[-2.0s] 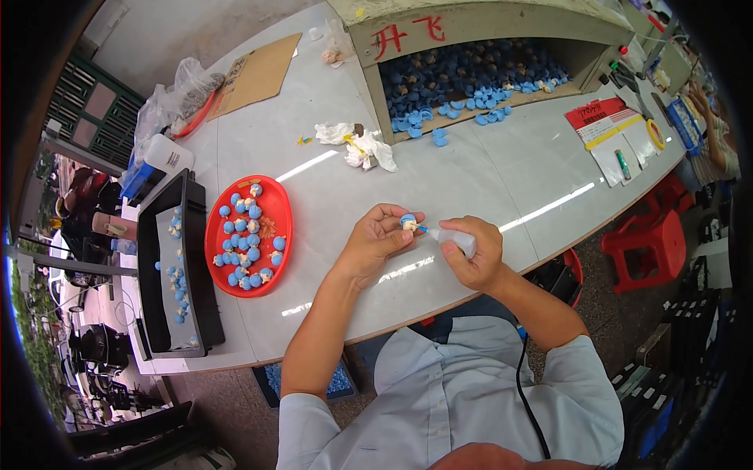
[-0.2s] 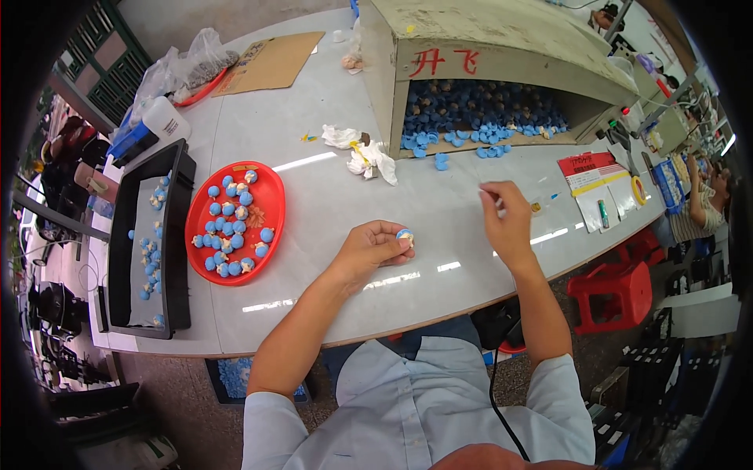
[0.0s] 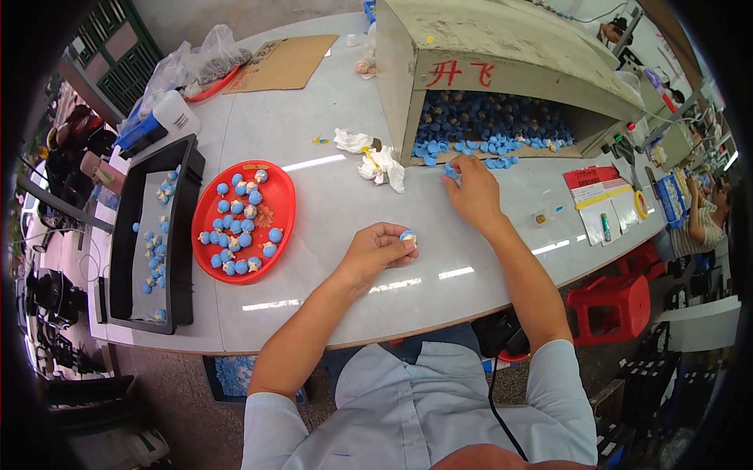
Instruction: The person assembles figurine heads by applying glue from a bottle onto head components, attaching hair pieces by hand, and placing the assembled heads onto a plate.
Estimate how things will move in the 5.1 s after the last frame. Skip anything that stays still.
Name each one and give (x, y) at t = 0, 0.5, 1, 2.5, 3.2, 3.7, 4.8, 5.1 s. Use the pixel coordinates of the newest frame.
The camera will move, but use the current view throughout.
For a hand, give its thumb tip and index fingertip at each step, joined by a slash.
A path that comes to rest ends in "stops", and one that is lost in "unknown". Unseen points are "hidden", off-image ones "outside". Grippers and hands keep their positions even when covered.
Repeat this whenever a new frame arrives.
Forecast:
figurine head with blue fringe: (408, 239) (394, 222) (397, 220) (409, 221) (411, 228) (403, 233) (398, 232) (394, 214)
blue hair piece: (452, 173) (425, 203) (407, 214) (411, 219) (410, 224) (402, 230) (398, 229) (395, 212)
left hand: (413, 239)/(412, 234) (399, 223)/(394, 217) (399, 219)/(396, 216) (399, 215)/(411, 217) (401, 215)/(414, 226) (395, 219)/(398, 231) (392, 219)/(396, 228) (390, 209)/(388, 209)
right hand: (451, 177)/(455, 165) (432, 203)/(425, 192) (411, 220)/(404, 206) (418, 227)/(409, 208) (409, 232)/(414, 222) (402, 212)/(411, 231) (402, 210)/(411, 226) (407, 213)/(409, 220)

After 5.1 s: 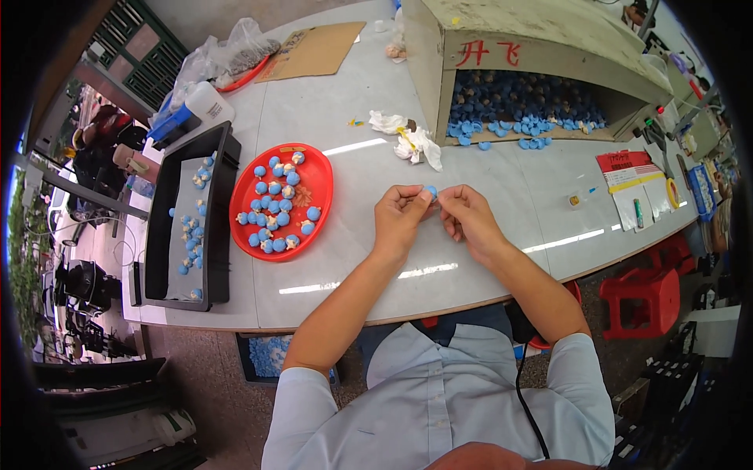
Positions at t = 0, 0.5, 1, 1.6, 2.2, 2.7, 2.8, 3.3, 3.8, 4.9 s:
figurine head with blue fringe: (429, 194) (441, 208) (439, 213) (437, 213) (438, 216) (437, 218) (436, 218) (436, 206) (442, 206) (441, 218)
blue hair piece: (431, 192) (442, 207) (441, 212) (438, 212) (439, 215) (439, 217) (439, 217) (436, 205) (441, 204) (440, 217)
left hand: (425, 189)/(423, 189) (436, 207)/(438, 202) (438, 211)/(437, 208) (434, 211)/(435, 207) (434, 216)/(434, 211) (435, 217)/(435, 213) (435, 217)/(435, 213) (432, 209)/(434, 198) (438, 208)/(447, 197) (442, 219)/(446, 215)
right hand: (443, 193)/(444, 200) (451, 203)/(447, 202) (448, 210)/(445, 209) (446, 210)/(444, 208) (446, 216)/(445, 212) (446, 217)/(445, 215) (445, 218)/(445, 215) (443, 211)/(445, 206) (444, 213)/(455, 207) (441, 230)/(451, 225)

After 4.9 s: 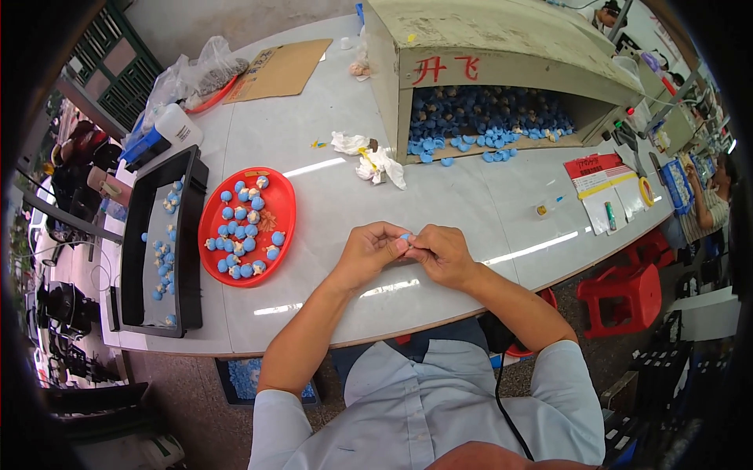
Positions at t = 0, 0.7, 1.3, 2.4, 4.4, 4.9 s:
translucent glue bottle with blue tip: (542, 209) (542, 209) (542, 209) (542, 209) (488, 209) (454, 256)
left hand: (408, 240)/(412, 235) (401, 228)/(403, 219) (401, 228)/(401, 219) (338, 207)/(323, 193) (402, 245)/(402, 234) (406, 248)/(407, 238)
right hand: (408, 250)/(417, 245) (419, 227)/(410, 221) (419, 227)/(407, 220) (446, 126)/(444, 116) (481, 215)/(485, 200) (444, 257)/(444, 241)

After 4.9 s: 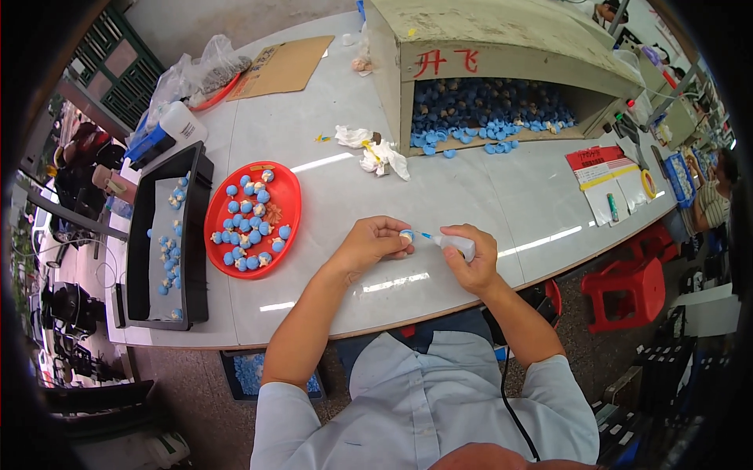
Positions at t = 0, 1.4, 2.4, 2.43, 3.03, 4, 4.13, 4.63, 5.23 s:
translucent glue bottle with blue tip: (455, 244) (439, 256) (440, 252) (442, 253) (450, 247) (451, 246) (461, 243) (544, 194) (538, 200)
figurine head with blue fringe: (406, 237) (404, 241) (404, 239) (404, 240) (403, 225) (403, 226) (405, 227) (408, 227) (400, 223)
left hand: (409, 238)/(410, 229) (407, 238)/(407, 236) (407, 237)/(407, 233) (406, 237)/(406, 233) (403, 228)/(407, 217) (403, 230)/(408, 218) (405, 231)/(408, 218) (408, 232)/(411, 217) (402, 226)/(401, 214)
right hand: (446, 246)/(446, 230) (429, 255)/(435, 244) (430, 252)/(435, 239) (432, 252)/(436, 238) (439, 248)/(443, 231) (439, 246)/(442, 230) (451, 245)/(455, 227) (536, 199)/(544, 188) (474, 178)/(475, 169)

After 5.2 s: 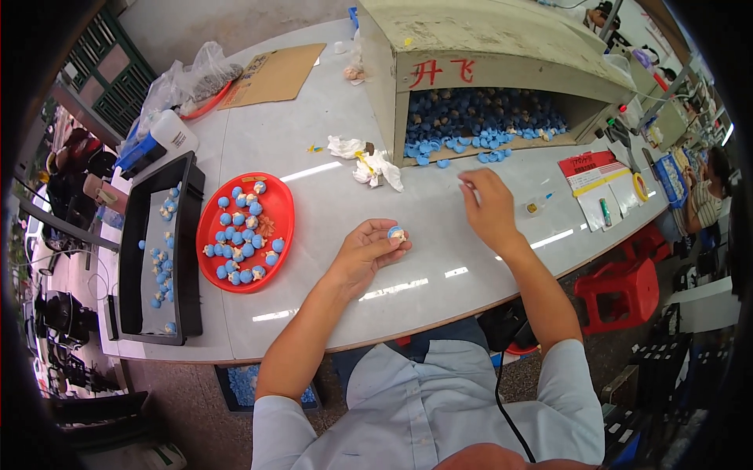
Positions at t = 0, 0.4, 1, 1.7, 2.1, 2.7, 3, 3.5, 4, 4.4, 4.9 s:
figurine head with blue fringe: (397, 235) (392, 223) (393, 223) (400, 220) (400, 224) (401, 227) (403, 227) (395, 233) stops
blue hair piece: (442, 163) (427, 186) (403, 220) (407, 217) (404, 222) (404, 225) (403, 225) (394, 229) stops
left hand: (399, 238)/(397, 225) (393, 226)/(388, 217) (394, 223)/(393, 220) (389, 218)/(399, 216) (395, 220)/(402, 219) (394, 222)/(402, 224) (393, 219)/(402, 226) (387, 220)/(391, 227) stops
right hand: (470, 189)/(471, 179) (434, 192)/(434, 182) (407, 225)/(401, 212) (412, 224)/(406, 209) (412, 229)/(409, 214) (412, 231)/(409, 219) (401, 235)/(409, 224) (393, 214)/(404, 232) stops

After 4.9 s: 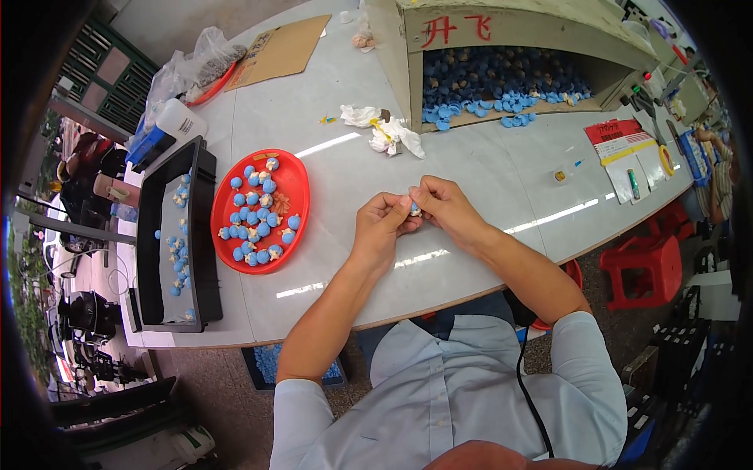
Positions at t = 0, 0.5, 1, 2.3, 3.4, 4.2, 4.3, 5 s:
figurine head with blue fringe: (415, 208) (405, 188) (409, 198) (408, 201) (411, 204) stops
blue hair piece: (415, 206) (405, 185) (411, 197) (409, 200) stops
right hand: (412, 188)/(428, 204) (419, 186)/(414, 186) (418, 196)/(415, 192) (416, 200)/(414, 196) (414, 213)/(423, 202) stops

